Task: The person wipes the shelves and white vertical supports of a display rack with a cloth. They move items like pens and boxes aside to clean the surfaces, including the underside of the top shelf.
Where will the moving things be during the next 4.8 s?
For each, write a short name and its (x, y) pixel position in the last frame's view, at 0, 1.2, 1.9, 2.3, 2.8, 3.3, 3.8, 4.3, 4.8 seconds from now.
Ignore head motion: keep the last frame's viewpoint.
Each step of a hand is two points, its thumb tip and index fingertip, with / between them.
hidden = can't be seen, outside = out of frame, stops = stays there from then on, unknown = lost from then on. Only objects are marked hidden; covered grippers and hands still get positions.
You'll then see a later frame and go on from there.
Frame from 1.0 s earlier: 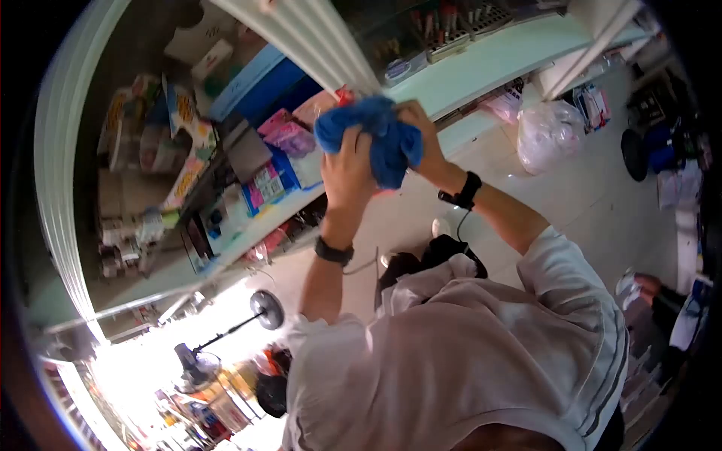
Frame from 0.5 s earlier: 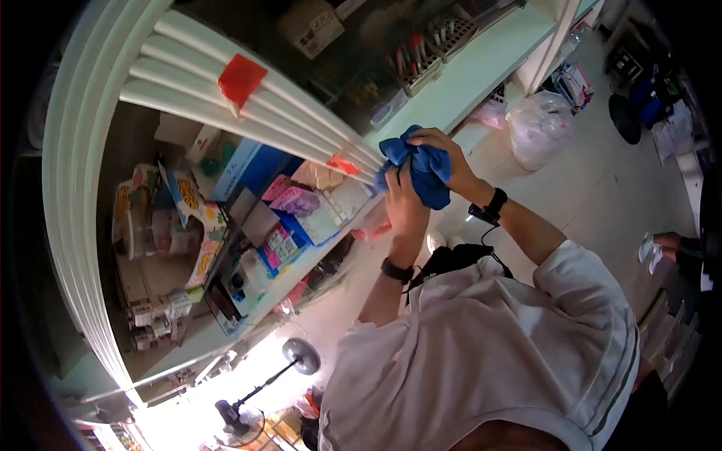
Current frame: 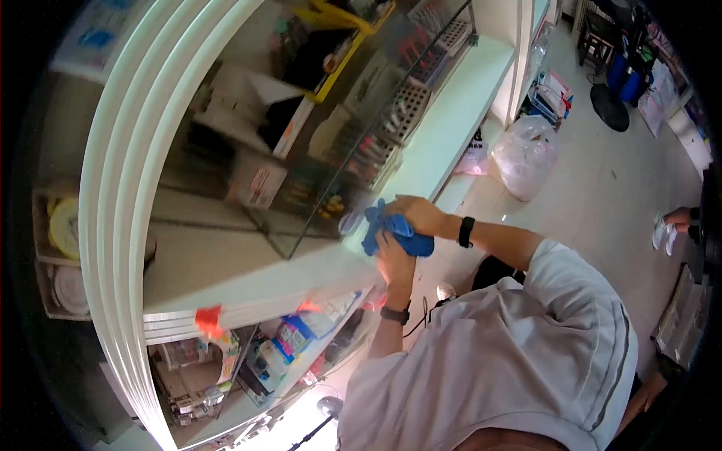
blue cloth: (395, 230) (446, 158) (468, 113) (504, 165) (413, 226) (398, 227) (400, 229) (436, 284) (425, 270)
left hand: (408, 242)/(390, 228) (455, 176)/(442, 165) (473, 129)/(458, 116) (496, 172)/(484, 163) (419, 239)/(394, 224) (407, 236)/(393, 227) (411, 242)/(395, 234) (431, 296)/(425, 293) (419, 279)/(415, 275)
right hand: (399, 223)/(385, 216) (453, 148)/(441, 143) (477, 110)/(466, 102) (521, 159)/(501, 153) (424, 229)/(411, 213) (409, 226)/(400, 217) (411, 230)/(404, 219) (434, 284)/(437, 278) (426, 266)/(429, 264)

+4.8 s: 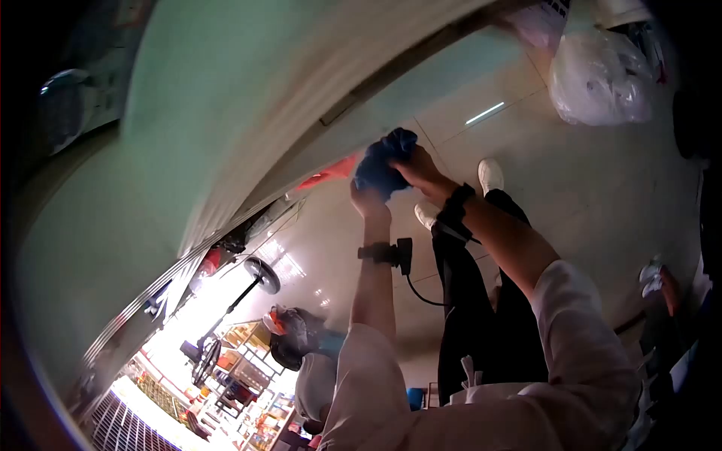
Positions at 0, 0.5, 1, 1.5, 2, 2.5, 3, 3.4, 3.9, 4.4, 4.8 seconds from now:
blue cloth: (384, 165) (322, 188) (358, 192) (457, 372) hidden hidden hidden hidden hidden hidden hidden
left hand: (368, 177)/(363, 166) (286, 209)/(287, 190) (335, 206)/(325, 193) (441, 363)/(424, 339) unknown
right hand: (387, 162)/(395, 156) (324, 187)/(334, 174) (355, 197)/(368, 184) (437, 420)/(438, 371) unknown

